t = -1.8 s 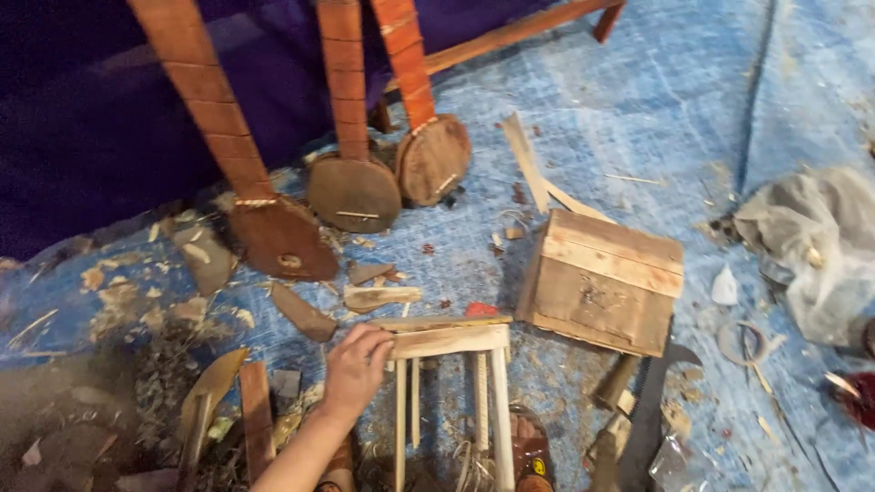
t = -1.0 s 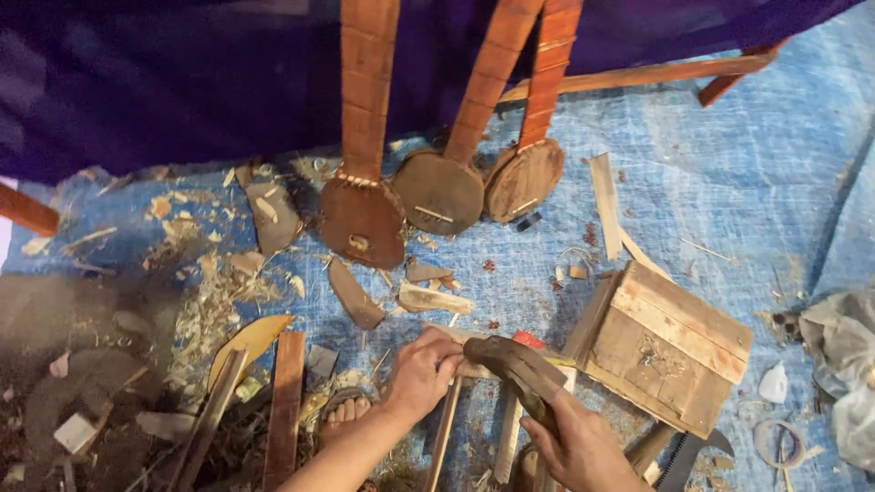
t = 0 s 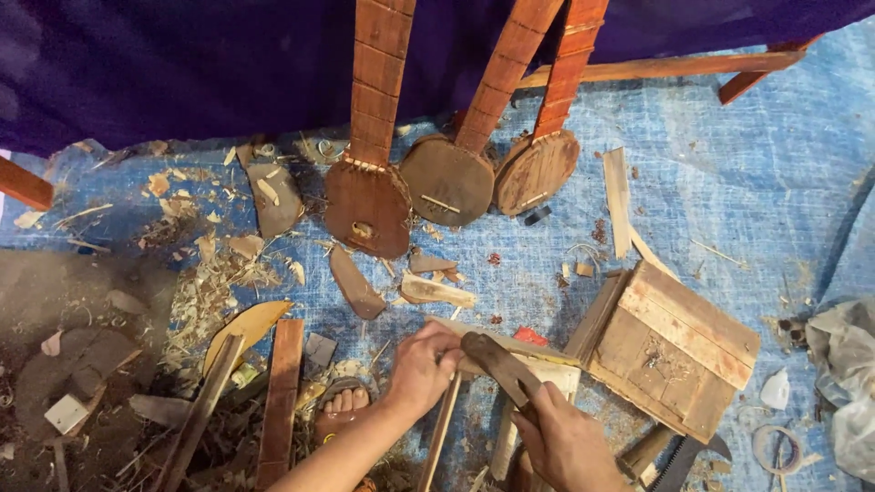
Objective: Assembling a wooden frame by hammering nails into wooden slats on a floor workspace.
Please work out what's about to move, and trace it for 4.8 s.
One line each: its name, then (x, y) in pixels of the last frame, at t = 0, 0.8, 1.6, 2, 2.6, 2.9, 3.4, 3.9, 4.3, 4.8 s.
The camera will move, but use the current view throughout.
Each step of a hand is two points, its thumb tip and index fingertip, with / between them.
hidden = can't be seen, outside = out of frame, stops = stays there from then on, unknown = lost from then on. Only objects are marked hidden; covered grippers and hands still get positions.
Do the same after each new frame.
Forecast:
claw hammer: (509, 374) (508, 375) (514, 365) (513, 367) (531, 364) (545, 365) (533, 373) (525, 366) (530, 364) (516, 370)
left hand: (455, 351)/(461, 354) (459, 374)/(461, 341) (462, 374)/(461, 324) (461, 370)/(461, 322) (463, 373)/(460, 322) (472, 356)/(456, 322) (464, 371)/(460, 319) (461, 362)/(464, 321) (468, 368)/(460, 322) (460, 346)/(462, 348)
right hand: (520, 416)/(524, 389) (521, 417)/(524, 381) (519, 410)/(522, 374) (517, 412)/(520, 370) (529, 411)/(545, 362) (542, 414)/(557, 375) (532, 420)/(538, 375) (527, 417)/(533, 370) (533, 412)/(540, 370) (525, 416)/(528, 376)

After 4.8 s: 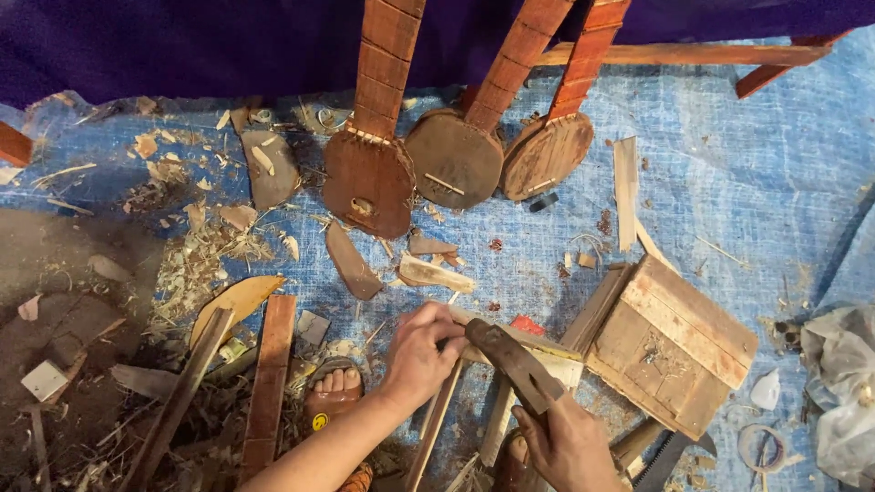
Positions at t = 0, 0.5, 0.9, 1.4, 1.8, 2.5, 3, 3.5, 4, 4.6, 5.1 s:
claw hammer: (518, 366) (520, 367) (520, 368) (532, 366) (537, 365) (525, 367) (518, 366) (522, 369) (526, 366) (530, 366) (537, 363)
left hand: (463, 338)/(465, 340) (460, 340)/(464, 344) (458, 340)/(462, 347) (465, 371)/(475, 303) (477, 352)/(468, 315) (467, 344)/(467, 343) (467, 342)/(470, 345) (466, 342)/(467, 342) (468, 345)/(470, 341) (463, 356)/(465, 306) (465, 351)/(465, 307)
right hand: (525, 413)/(530, 373) (525, 417)/(530, 377) (526, 419)/(532, 380) (532, 414)/(545, 367) (536, 414)/(547, 382) (527, 417)/(538, 373) (525, 418)/(531, 379) (529, 419)/(536, 379) (529, 416)/(537, 369) stops

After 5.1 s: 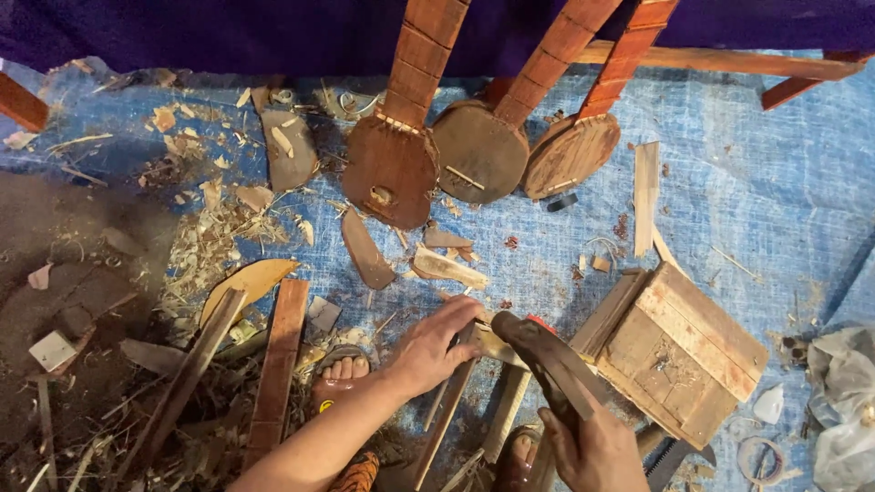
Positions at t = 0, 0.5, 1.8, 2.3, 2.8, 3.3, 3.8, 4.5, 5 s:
claw hammer: (550, 364) (547, 363) (546, 368) (525, 362) (541, 366) (535, 372) (536, 370) (541, 372) (534, 368)
left hand: (478, 348)/(480, 303) (479, 344)/(481, 304) (483, 337)/(473, 305) (473, 355)/(481, 310) (489, 364)/(482, 319) (474, 342)/(476, 339) (479, 340)/(478, 344) (483, 362)/(488, 312) (483, 357)/(488, 317)
right hand: (546, 415)/(556, 368) (542, 416)/(555, 373) (538, 417)/(551, 410) (530, 411)/(541, 381) (542, 417)/(549, 383) (536, 421)/(543, 385) (537, 423)/(544, 385) (539, 423)/(549, 382) (531, 416)/(546, 366)

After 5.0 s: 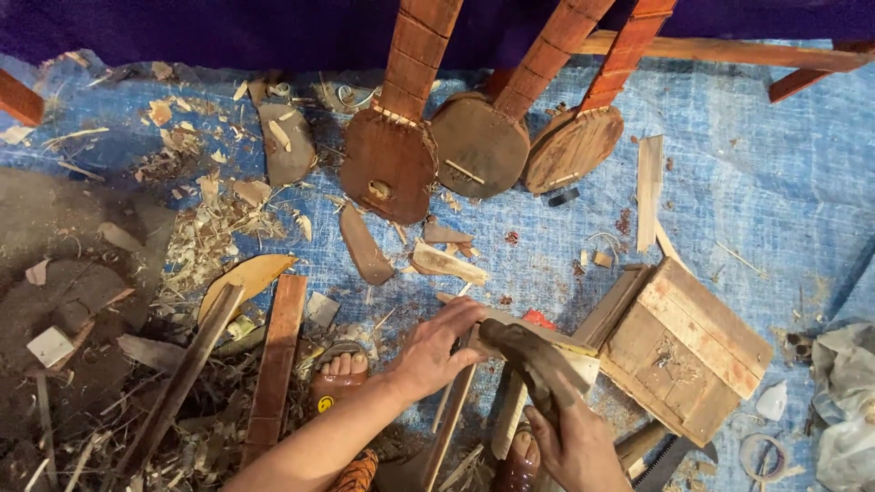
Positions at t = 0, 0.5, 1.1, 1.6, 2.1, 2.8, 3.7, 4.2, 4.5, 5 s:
claw hammer: (536, 364) (552, 366) (539, 365) (537, 364) (544, 365) (556, 372) (534, 376) (526, 371) (545, 367) (535, 373)
left hand: (484, 354)/(489, 313) (488, 342)/(481, 311) (478, 344)/(479, 341) (482, 367)/(474, 307) (474, 356)/(481, 307) (483, 363)/(483, 311) (477, 339)/(471, 345) stops
right hand: (532, 413)/(548, 362) (542, 414)/(556, 387) (533, 417)/(545, 377) (534, 416)/(547, 380) (542, 415)/(553, 377) (552, 424)/(561, 388) (535, 428)/(541, 397) (534, 425)/(542, 381) (543, 420)/(557, 383) (533, 424)/(541, 393)

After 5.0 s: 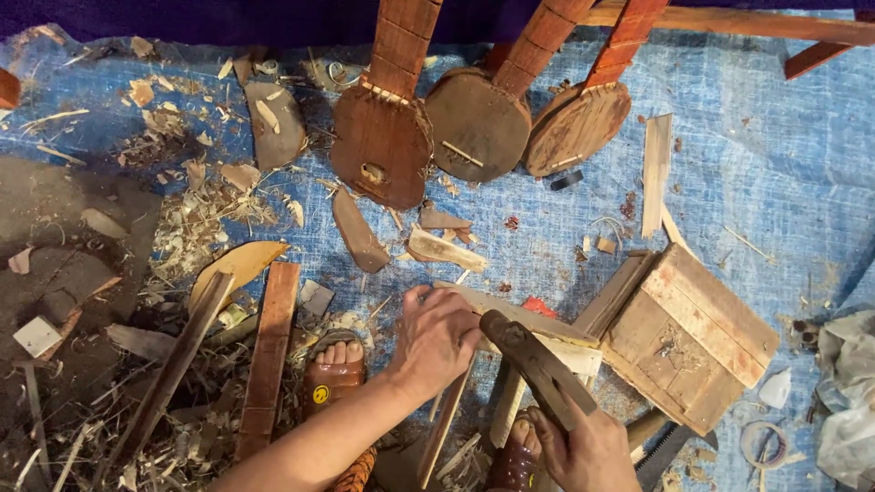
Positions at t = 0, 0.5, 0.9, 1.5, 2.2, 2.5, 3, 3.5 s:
claw hammer: (540, 364) (538, 361) (547, 356) (539, 355) (568, 354) (554, 358) (544, 359) (557, 364)
left hand: (483, 331)/(479, 335) (478, 327)/(479, 331) (476, 330)/(477, 330) (475, 343)/(481, 303) (484, 342)/(476, 306) (483, 328)/(476, 310) (482, 333)/(486, 326) (475, 349)/(486, 293)
right hand: (538, 415)/(546, 384) (537, 412)/(546, 371) (543, 410)/(546, 370) (541, 411)/(546, 366) (553, 403)/(580, 362) (546, 409)/(559, 372) (538, 410)/(549, 380) (544, 415)/(555, 382)

